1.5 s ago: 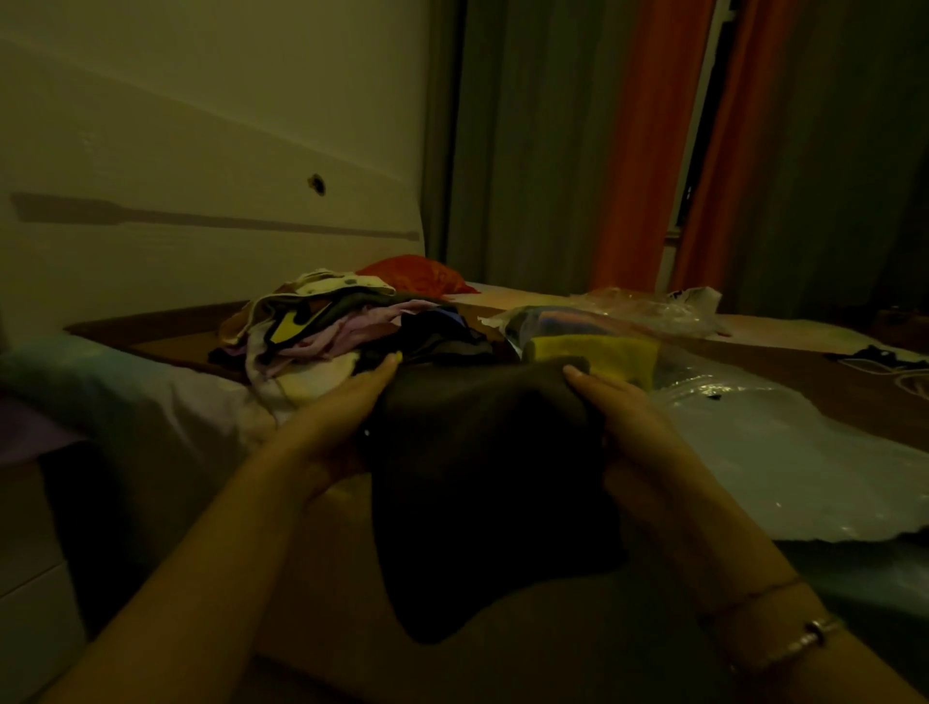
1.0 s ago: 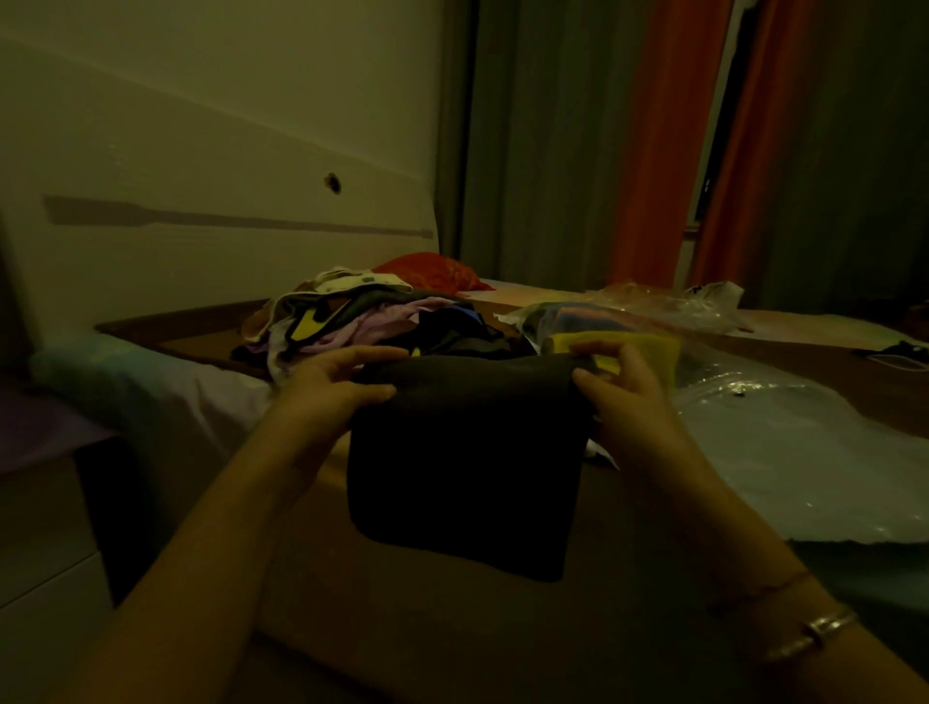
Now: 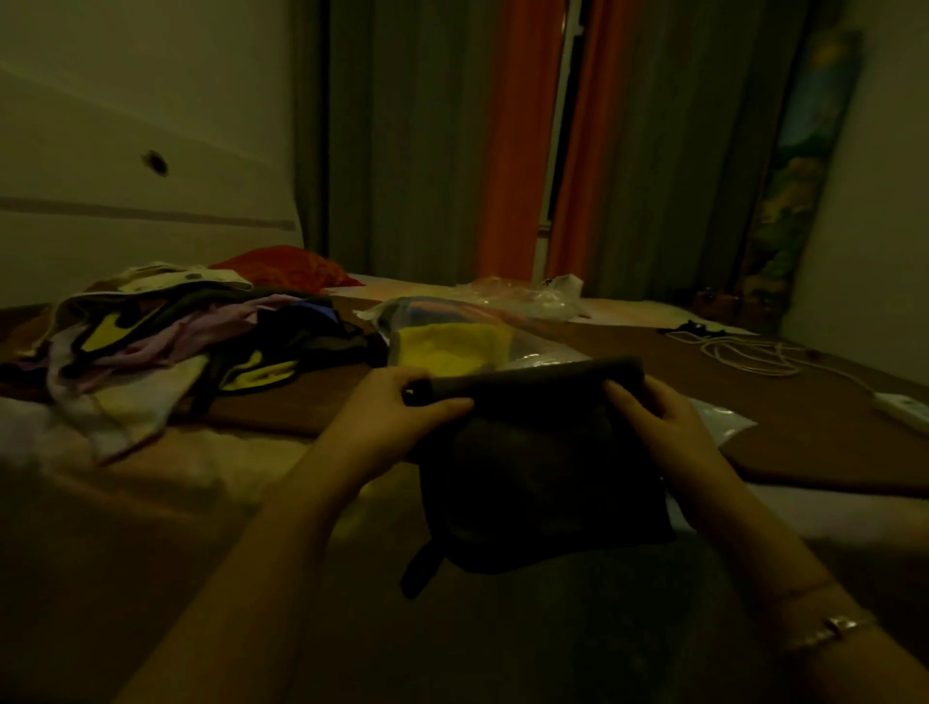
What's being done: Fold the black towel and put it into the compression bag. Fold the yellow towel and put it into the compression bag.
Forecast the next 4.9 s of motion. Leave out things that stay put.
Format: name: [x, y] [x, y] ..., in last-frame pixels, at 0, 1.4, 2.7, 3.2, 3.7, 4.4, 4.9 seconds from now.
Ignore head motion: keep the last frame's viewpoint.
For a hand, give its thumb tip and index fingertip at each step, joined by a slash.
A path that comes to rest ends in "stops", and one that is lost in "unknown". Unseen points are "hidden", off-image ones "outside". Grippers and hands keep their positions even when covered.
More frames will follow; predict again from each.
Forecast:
black and yellow towel: [537, 457] [560, 406] hidden [533, 358] [533, 358] [533, 358] hidden
clear plastic compression bag: [544, 360] [547, 393] hidden hidden [517, 406] stops
left hand: [473, 401]/[461, 401] [534, 411]/[497, 368] unknown
right hand: [606, 378]/[597, 369] [595, 378]/[586, 388] unknown

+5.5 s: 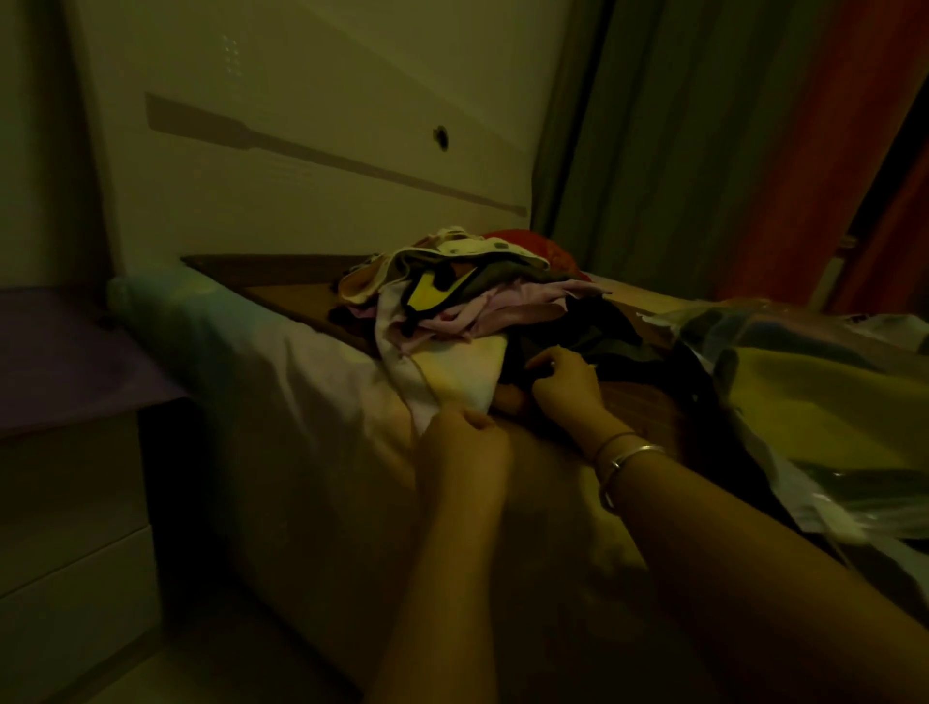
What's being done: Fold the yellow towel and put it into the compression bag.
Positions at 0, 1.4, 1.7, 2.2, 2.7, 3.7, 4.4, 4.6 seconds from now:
black and yellow towel: [544, 370] [800, 682] outside outside outside outside outside outside
left hand: [476, 420]/[487, 406] outside [895, 537]/[848, 568] outside outside outside outside outside
right hand: [539, 386]/[523, 368] outside outside outside unknown

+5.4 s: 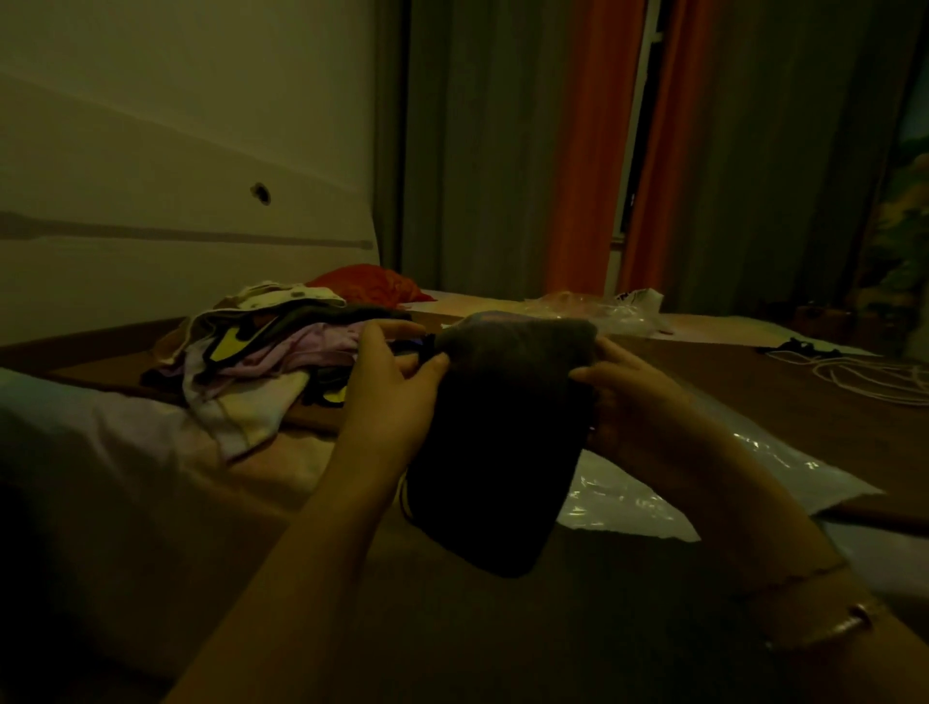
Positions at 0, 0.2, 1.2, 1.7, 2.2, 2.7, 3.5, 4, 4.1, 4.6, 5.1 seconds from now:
black and yellow towel: [501, 435] [506, 443] [554, 421] [598, 435] [659, 453] [646, 469] [619, 361] [622, 382] stops
clear plastic compression bag: [668, 435] [668, 435] [668, 435] [668, 435] [668, 435] [653, 413] [593, 401] [584, 417] [585, 418] [608, 428] [608, 428]
left hand: [442, 349]/[425, 322] [436, 339]/[424, 315] [480, 343]/[492, 299] [500, 386]/[504, 358] [547, 366]/[544, 348] [590, 401]/[551, 347] [590, 357]/[573, 296] [602, 394]/[589, 324] [599, 401]/[588, 333] [563, 459]/[576, 382] [315, 418]/[356, 403]
right hand: [567, 373]/[543, 329] [572, 361]/[561, 338] [633, 331]/[624, 324] [597, 400]/[587, 367] [633, 407]/[603, 407] [603, 435]/[602, 412] [603, 375]/[642, 352] [590, 407]/[603, 374] [582, 413]/[594, 380] [624, 433]/[614, 407] [417, 392]/[405, 392]

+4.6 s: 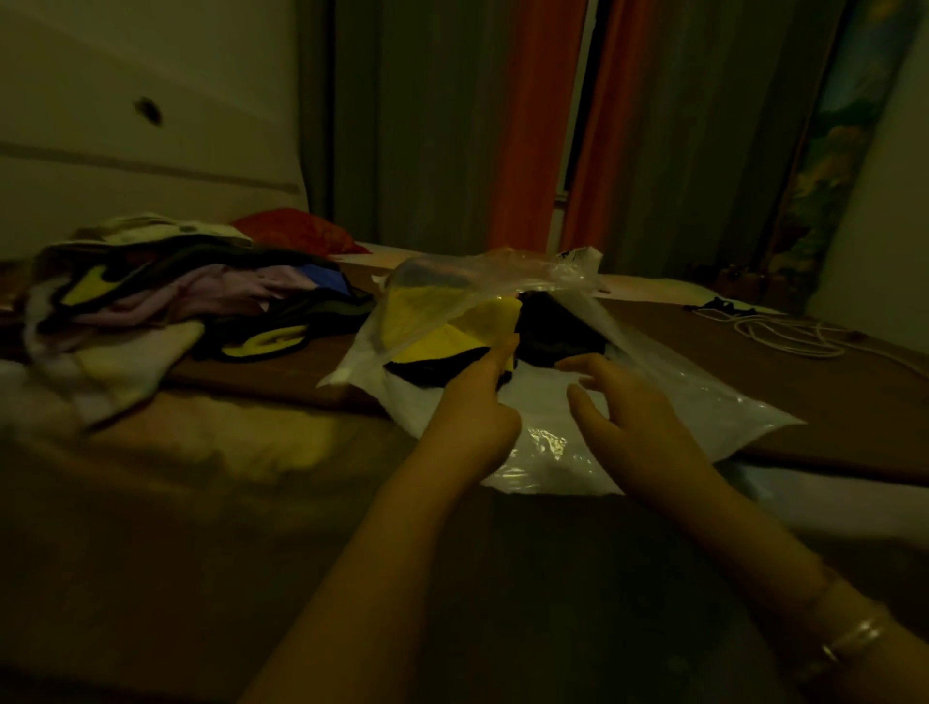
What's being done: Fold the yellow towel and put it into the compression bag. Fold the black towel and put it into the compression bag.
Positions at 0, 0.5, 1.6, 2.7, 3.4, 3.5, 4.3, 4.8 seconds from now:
black and yellow towel: [109, 276] [109, 276] [180, 265] [238, 436] [356, 505] [364, 476] [405, 544] [467, 530]
left hand: [494, 413]/[511, 327] [179, 368]/[232, 348] [48, 427]/[66, 397] [134, 231]/[141, 217] [139, 271]/[137, 273] [140, 279]/[136, 285] [387, 357]/[387, 339] [468, 352]/[475, 334]
right hand: [561, 382]/[551, 354] [309, 331]/[294, 333] [150, 266]/[156, 256] [180, 263]/[166, 282] [433, 436]/[428, 429] [455, 420]/[457, 414] [380, 385]/[412, 375] [497, 381]/[497, 351]

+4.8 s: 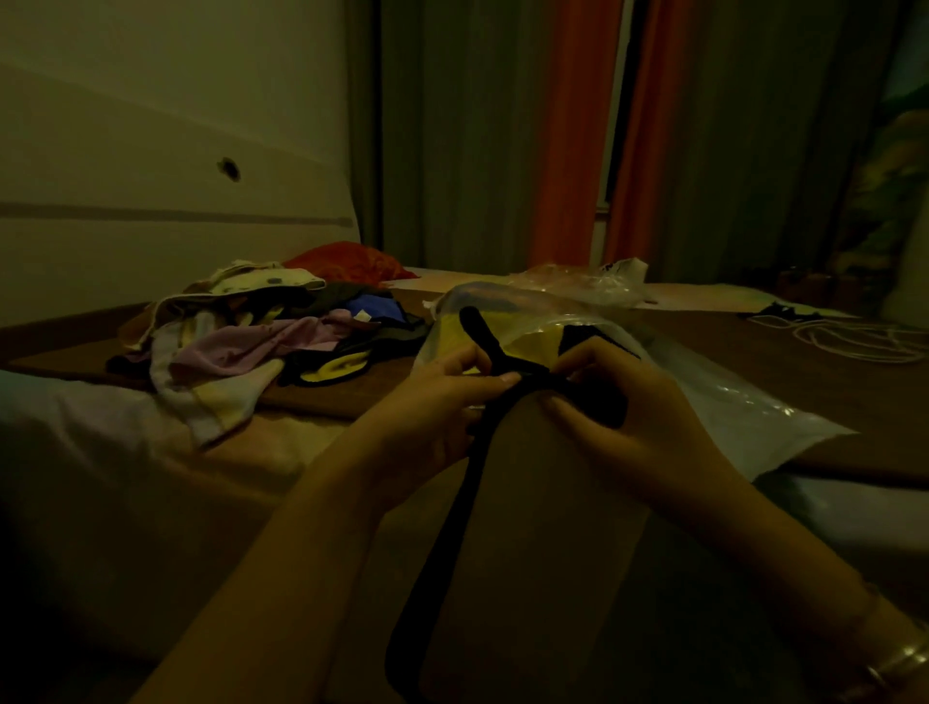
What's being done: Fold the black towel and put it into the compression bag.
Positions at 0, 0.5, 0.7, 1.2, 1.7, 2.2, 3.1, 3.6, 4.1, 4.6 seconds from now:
black and yellow towel: [523, 537] [566, 520] [529, 518] [487, 457] [499, 426] [462, 462] [555, 466] [565, 417] [593, 362] [621, 342]
clear plastic compression bag: [639, 370] [639, 370] [639, 370] [639, 370] [639, 370] [639, 370] [639, 370] [609, 372] [602, 396] [601, 370]
left hand: [519, 378]/[524, 361] [560, 367]/[547, 359] [510, 357]/[498, 352] [442, 282]/[430, 277] [423, 287]/[413, 320] [388, 314]/[403, 298] [511, 424]/[496, 433] [536, 381]/[491, 297] [571, 411]/[547, 349] [566, 401]/[548, 363]
right hand: [544, 402]/[544, 376] [628, 390]/[633, 401] [647, 420]/[664, 422] [595, 366]/[589, 350] [570, 315]/[566, 309] [577, 350]/[584, 322] [600, 409]/[606, 414] [607, 370]/[599, 364] [646, 343]/[642, 342] [623, 359]/[634, 328]

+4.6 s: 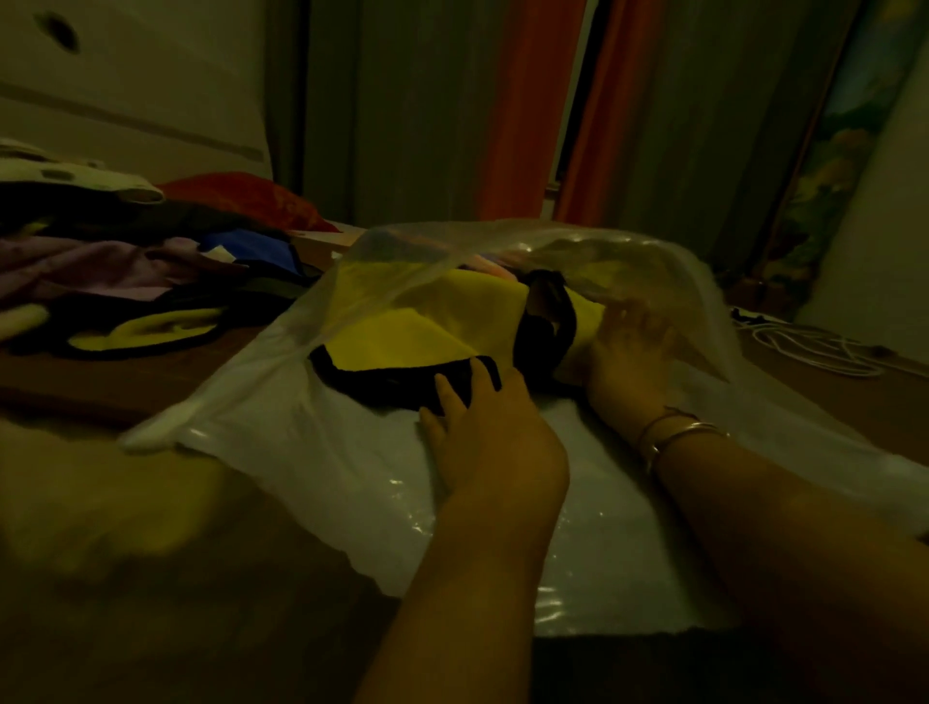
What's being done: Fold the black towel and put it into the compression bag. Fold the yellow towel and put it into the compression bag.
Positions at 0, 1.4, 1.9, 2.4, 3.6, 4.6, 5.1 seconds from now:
black and yellow towel: [602, 327] [609, 356] stops
black and yellow towel: [148, 327] [148, 327] [148, 327] [161, 338] [12, 625] [402, 638] outside
left hand: [527, 413]/[501, 349] outside/[62, 375] outside outside unknown
right hand: [603, 351]/[620, 309] [123, 260]/[36, 277] [1, 316]/outside [120, 337]/[157, 331] outside [624, 544]/[632, 529] [575, 495]/[576, 453]

